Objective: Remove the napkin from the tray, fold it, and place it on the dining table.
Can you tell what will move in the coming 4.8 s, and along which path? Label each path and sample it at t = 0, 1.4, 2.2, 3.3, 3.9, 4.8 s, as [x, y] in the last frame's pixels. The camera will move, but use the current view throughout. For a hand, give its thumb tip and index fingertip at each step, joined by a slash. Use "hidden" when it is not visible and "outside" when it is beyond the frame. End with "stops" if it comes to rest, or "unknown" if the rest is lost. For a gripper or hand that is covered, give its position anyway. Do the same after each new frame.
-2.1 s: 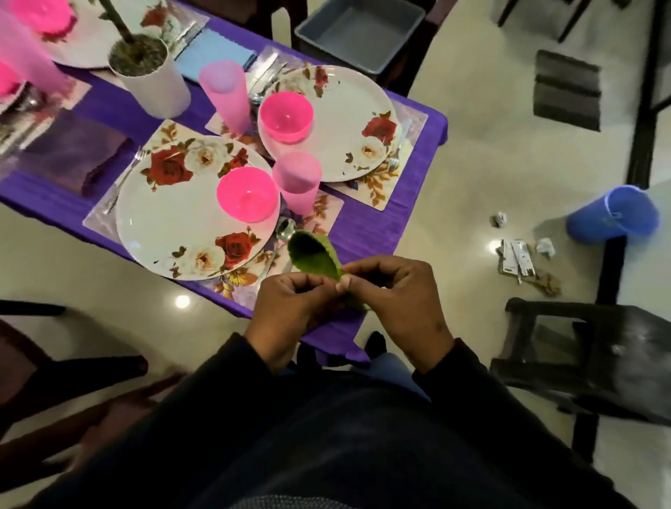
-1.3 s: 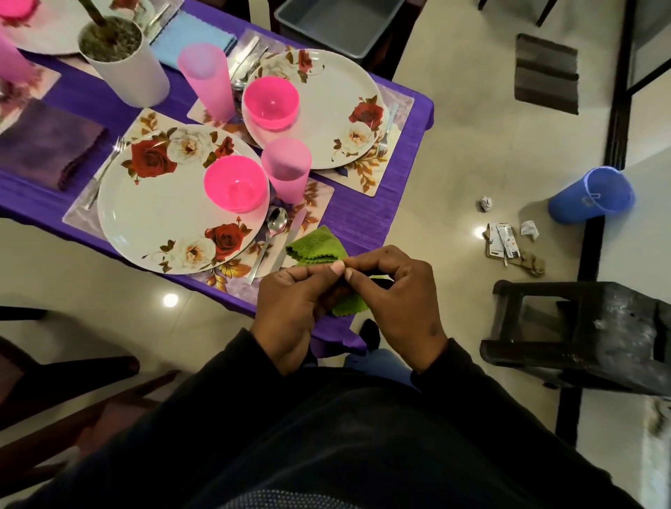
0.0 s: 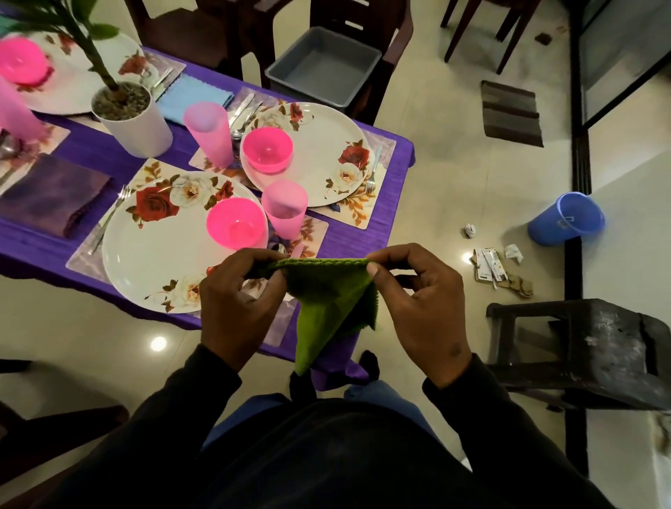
lime green cloth napkin: [327, 301] [388, 220] [317, 313] [320, 306] [324, 295] [323, 294]
left hand: [282, 269]/[278, 255] [326, 198]/[325, 184] [257, 363]/[261, 358] [286, 295]/[288, 289] [299, 252]/[299, 249] [293, 287]/[285, 279]
right hand: [373, 263]/[372, 257] [452, 223]/[453, 213] [336, 384]/[332, 375] [356, 326]/[358, 322] [364, 274]/[363, 274] [353, 279]/[362, 272]

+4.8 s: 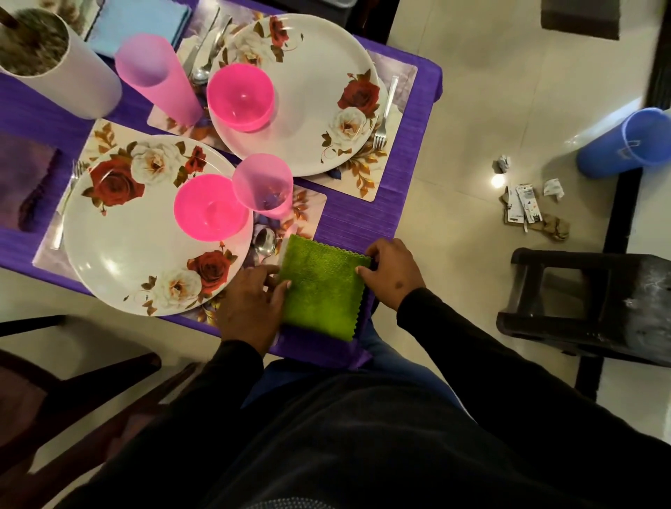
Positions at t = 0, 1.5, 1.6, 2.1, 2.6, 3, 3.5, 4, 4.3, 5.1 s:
lime green cloth napkin: [322, 288] [330, 287] [331, 287] [322, 287] [330, 290] [330, 290] [332, 290] [334, 293] [333, 289] [336, 293]
left hand: [286, 283]/[276, 274] [289, 305]/[280, 293] [288, 306]/[280, 295] [284, 308]/[277, 278] [308, 300]/[322, 254] [303, 311]/[321, 254] [307, 309]/[323, 253] [297, 304]/[304, 260] [283, 315]/[299, 291] [336, 277]/[327, 246]
right hand: [358, 268]/[368, 257] [373, 270]/[376, 264] [373, 269]/[376, 264] [341, 315]/[345, 264] [338, 328]/[342, 263] [339, 330]/[343, 261] [341, 331]/[339, 262] [382, 314]/[389, 300] [355, 330]/[363, 300] [350, 269]/[359, 239]

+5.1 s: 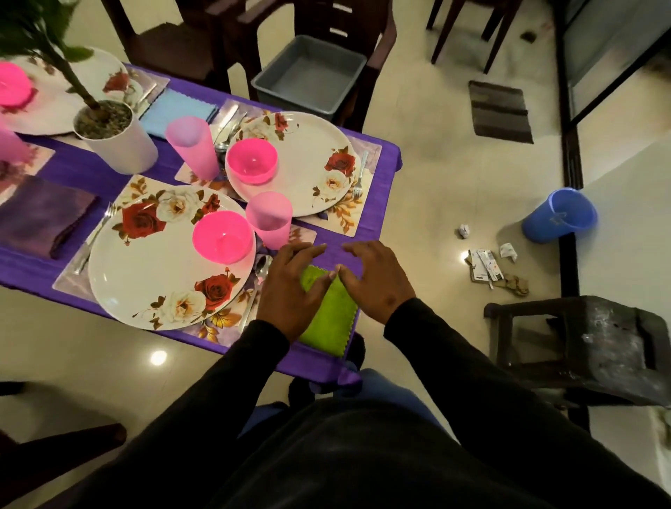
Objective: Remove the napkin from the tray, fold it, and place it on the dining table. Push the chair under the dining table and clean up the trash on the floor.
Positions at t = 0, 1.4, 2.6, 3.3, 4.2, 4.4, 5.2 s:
brown plastic armchair: [335, 42] [335, 42] [335, 42] [337, 14] [346, 1] outside outside
gray plastic tray: [309, 77] [309, 77] [309, 77] [309, 77] [315, 65] [315, 63] [325, 28]
left hand: [327, 273]/[320, 250] [526, 175]/[506, 155] [432, 0]/outside [367, 49]/[360, 59] [364, 63]/[365, 77] [362, 69]/[362, 81] [347, 54]/[344, 67]
right hand: [338, 267]/[344, 247] [546, 161]/[539, 159] outside outside [392, 40]/[374, 48] [394, 48]/[375, 54] [363, 33]/[348, 42]

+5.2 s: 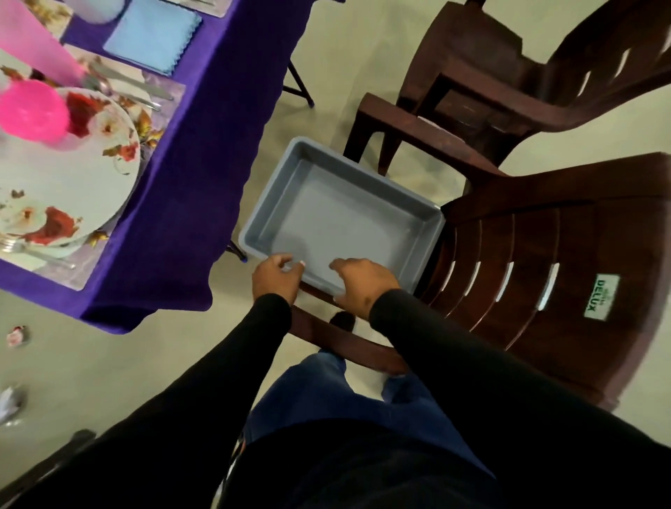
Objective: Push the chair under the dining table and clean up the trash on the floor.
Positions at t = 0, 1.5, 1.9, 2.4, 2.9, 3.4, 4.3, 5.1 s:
brown plastic armchair: [451, 268] [518, 292] [497, 288] [456, 255] [444, 250] [435, 251] [422, 245] [409, 226]
gray plastic tray: [341, 222] [449, 250] [430, 251] [383, 226] [367, 217] [353, 215] [335, 213] [324, 190]
left hand: [304, 263]/[295, 261] [656, 364]/[584, 324] [591, 385]/[570, 352] [535, 310]/[512, 290] [530, 307]/[503, 285] [526, 308]/[499, 285] [561, 281]/[508, 278] outside
right hand: [338, 292]/[332, 265] [650, 311]/[582, 268] [625, 278]/[605, 280] [562, 224]/[545, 230] [561, 215]/[541, 219] [559, 210]/[542, 216] [554, 210]/[531, 218] outside

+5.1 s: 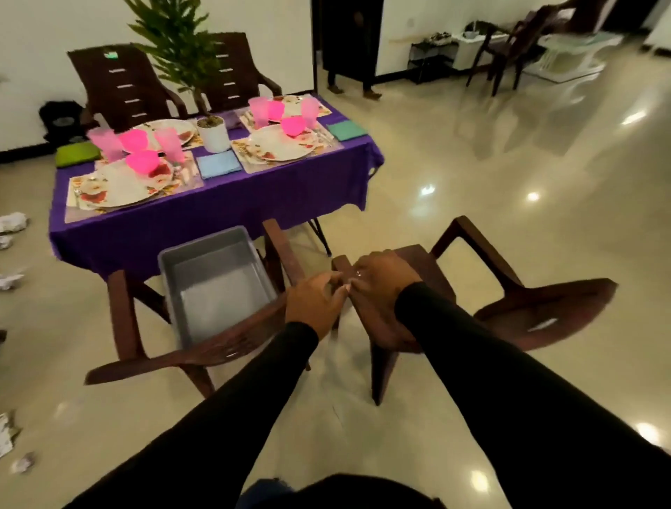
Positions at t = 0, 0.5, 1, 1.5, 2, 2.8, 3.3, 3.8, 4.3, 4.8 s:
brown plastic armchair: [440, 299] [440, 299] [435, 317] [442, 313] [446, 298] [403, 256] [381, 239] [382, 233] stops
left hand: [347, 284]/[341, 280] [533, 313]/[515, 300] [494, 317]/[473, 311] [563, 340]/[514, 328] [534, 327]/[508, 314] [449, 265]/[437, 254] [424, 234]/[406, 236] [424, 235]/[403, 243] [431, 238]/[408, 246] [422, 238]/[404, 244]
right hand: [350, 281]/[358, 279] [524, 305]/[523, 299] [564, 292]/[562, 298] [555, 282]/[579, 294] [553, 268]/[570, 282] [472, 215]/[482, 226] [437, 200]/[443, 209] [435, 201]/[446, 209] [438, 205]/[451, 215] [432, 204]/[442, 212]

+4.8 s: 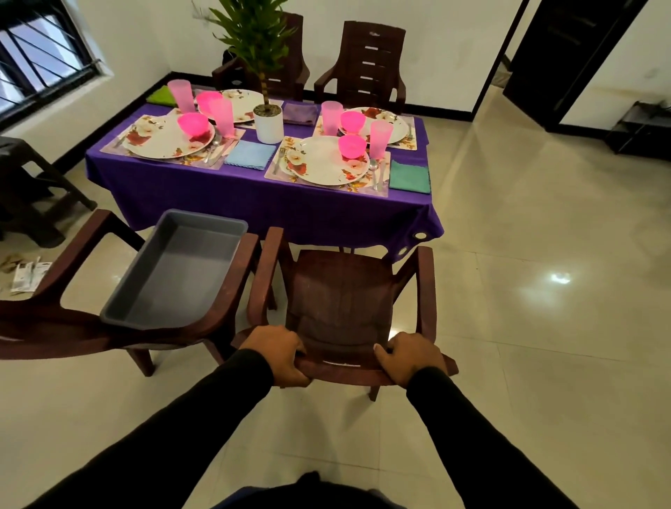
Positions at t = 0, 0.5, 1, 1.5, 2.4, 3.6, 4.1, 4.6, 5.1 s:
brown plastic armchair: [338, 325] [333, 330] [333, 330] [330, 335] [366, 333] [494, 207] hidden hidden hidden
left hand: [311, 379]/[297, 366] [301, 395]/[294, 374] [306, 399]/[294, 376] [304, 400]/[297, 381] [332, 425]/[325, 379] [546, 197]/[547, 200] [563, 123]/[563, 124] [522, 74]/[523, 72] [481, 47]/[481, 47]
right hand: [373, 339]/[389, 357] [371, 356]/[385, 373] [369, 355]/[382, 374] [373, 361]/[384, 375] [382, 370]/[394, 382] [592, 192]/[590, 199] [581, 120]/[581, 125] [528, 68]/[528, 72] [495, 35]/[495, 38]

